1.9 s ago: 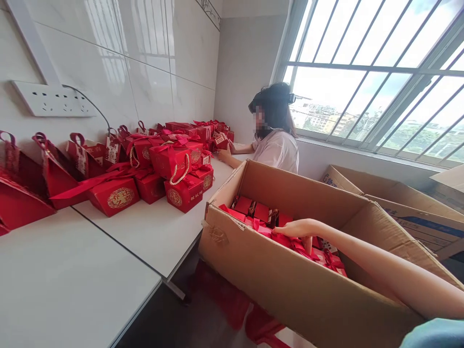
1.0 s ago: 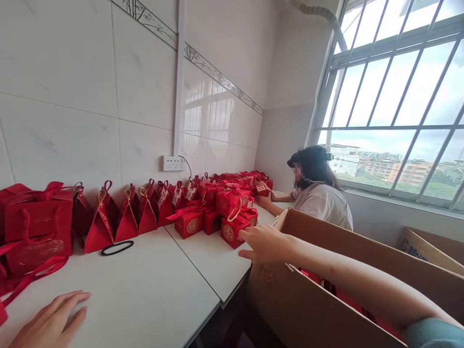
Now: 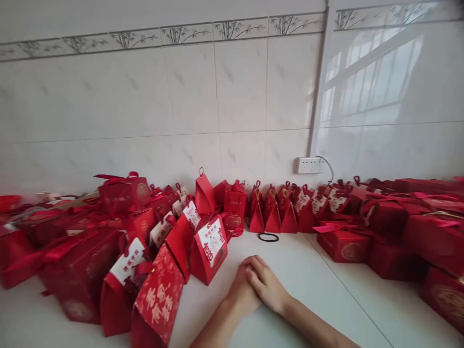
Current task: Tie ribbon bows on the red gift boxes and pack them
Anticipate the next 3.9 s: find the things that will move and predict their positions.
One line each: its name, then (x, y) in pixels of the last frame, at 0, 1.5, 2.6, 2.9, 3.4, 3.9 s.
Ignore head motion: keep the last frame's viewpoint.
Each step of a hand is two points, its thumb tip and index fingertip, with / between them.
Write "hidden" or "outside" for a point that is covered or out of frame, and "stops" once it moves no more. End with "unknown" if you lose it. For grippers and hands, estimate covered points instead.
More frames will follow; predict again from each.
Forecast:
red gift box with gold emblem and ribbon bow: (344, 245) (334, 235) (317, 237) (292, 234) (279, 259) (277, 259)
left hand: (264, 280)/(271, 273) (266, 274)/(271, 280) (267, 274)/(271, 281) (261, 270)/(265, 263) (258, 252)/(256, 252) (255, 247)/(251, 254)
right hand: (248, 270)/(241, 268) (331, 236)/(341, 233) (321, 235)/(336, 226) (302, 249)/(312, 231) (315, 236)/(308, 241) (294, 250)/(306, 267)

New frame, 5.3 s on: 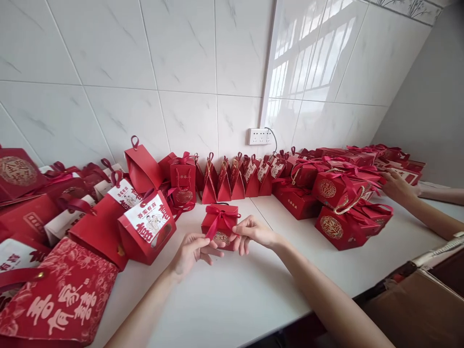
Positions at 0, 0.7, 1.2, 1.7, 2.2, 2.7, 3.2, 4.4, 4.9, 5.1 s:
red gift box with gold emblem and ribbon bow: (222, 227) (220, 234) (221, 238) (223, 229) (221, 225) (217, 224) (221, 221) (220, 227) stops
left hand: (213, 239)/(216, 249) (93, 317)/(112, 316) unknown
right hand: (231, 229)/(230, 243) (230, 236)/(234, 250) (231, 235)/(237, 255) (231, 234)/(232, 247) (231, 230)/(234, 242) (225, 233)/(228, 247) (224, 240)/(228, 252) (231, 222)/(241, 230) (231, 227)/(239, 234) (230, 223)/(238, 232)

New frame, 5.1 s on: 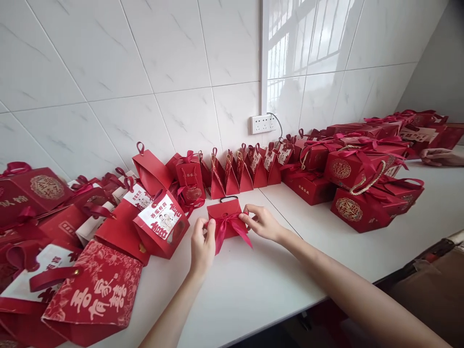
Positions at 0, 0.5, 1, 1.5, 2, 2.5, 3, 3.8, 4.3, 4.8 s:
left hand: (213, 218)/(210, 231) (212, 220)/(212, 231) (217, 221)/(212, 233) (213, 219)/(208, 234) (209, 217)/(207, 230) (207, 218)/(205, 219) (222, 221)/(209, 205) (216, 219)/(200, 209) (224, 224)/(205, 209) (224, 225)/(206, 211)
right hand: (237, 214)/(247, 222) (239, 208)/(249, 219) (238, 222)/(238, 196) (238, 238)/(235, 192) (237, 238)/(233, 194) (238, 239)/(232, 196) (238, 240)/(231, 196) (221, 242)/(238, 254) (224, 256)/(236, 262) (222, 260)/(235, 267)

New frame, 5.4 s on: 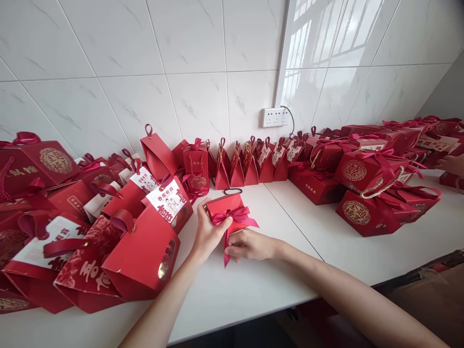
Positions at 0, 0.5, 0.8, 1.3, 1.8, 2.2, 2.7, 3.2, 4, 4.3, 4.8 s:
red gift box with gold emblem and ribbon bow: (227, 215) (227, 215) (225, 209) (226, 212) (228, 211) (230, 207) (231, 209) (234, 210) (238, 198) (242, 191) (245, 191)
left hand: (229, 216)/(211, 201) (231, 217)/(213, 200) (228, 211)/(212, 198) (228, 212)/(212, 199) (226, 212)/(209, 204) (216, 207)/(213, 215) (215, 206)/(213, 214) (220, 209)/(215, 218) (227, 211)/(219, 209) (229, 212)/(228, 224) (224, 218)/(221, 223)
right hand: (225, 253)/(234, 262) (223, 257)/(230, 267) (248, 239)/(258, 246) (246, 228)/(258, 229) (240, 207)/(249, 214) (243, 208)/(249, 212) (246, 209)/(252, 213) (237, 230)/(240, 191) (240, 217)/(250, 180) (243, 210)/(258, 175) (245, 209)/(263, 175)

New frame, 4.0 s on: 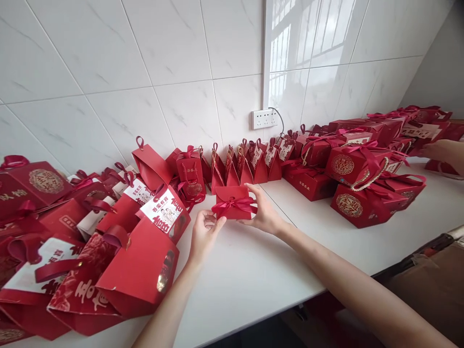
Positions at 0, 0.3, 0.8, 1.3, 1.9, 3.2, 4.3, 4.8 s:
red gift box with gold emblem and ribbon bow: (233, 203) (237, 196) (240, 195) (234, 201) (236, 211) (238, 214) (301, 234) (372, 268)
left hand: (224, 217)/(216, 216) (226, 218)/(227, 230) (222, 224)/(219, 229) (232, 220)/(230, 224) (268, 247)/(273, 251) (259, 249)/(266, 257) (240, 247)/(237, 252) (251, 240)/(247, 236)
right hand: (237, 222)/(244, 184) (240, 214)/(250, 179) (241, 213)/(255, 178) (237, 224)/(254, 187) (240, 234)/(270, 199) (242, 239)/(268, 202) (339, 226)/(310, 233) (445, 264)/(403, 264)

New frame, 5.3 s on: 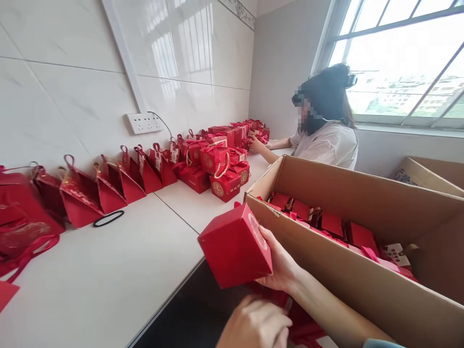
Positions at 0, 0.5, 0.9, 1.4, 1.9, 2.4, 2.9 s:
red gift box with gold emblem and ribbon bow: (236, 246) (318, 276) (344, 182) (278, 198) stops
left hand: (288, 331)/(300, 338) (272, 234)/(282, 223) (294, 234)/(296, 217) (291, 233)/(294, 220) (288, 236)/(295, 220) stops
right hand: (255, 226)/(240, 239) (364, 277)/(331, 233) (343, 191)/(361, 169) (276, 207)/(280, 196) (284, 207)/(284, 191) (281, 207)/(286, 194) (280, 203)/(277, 194)

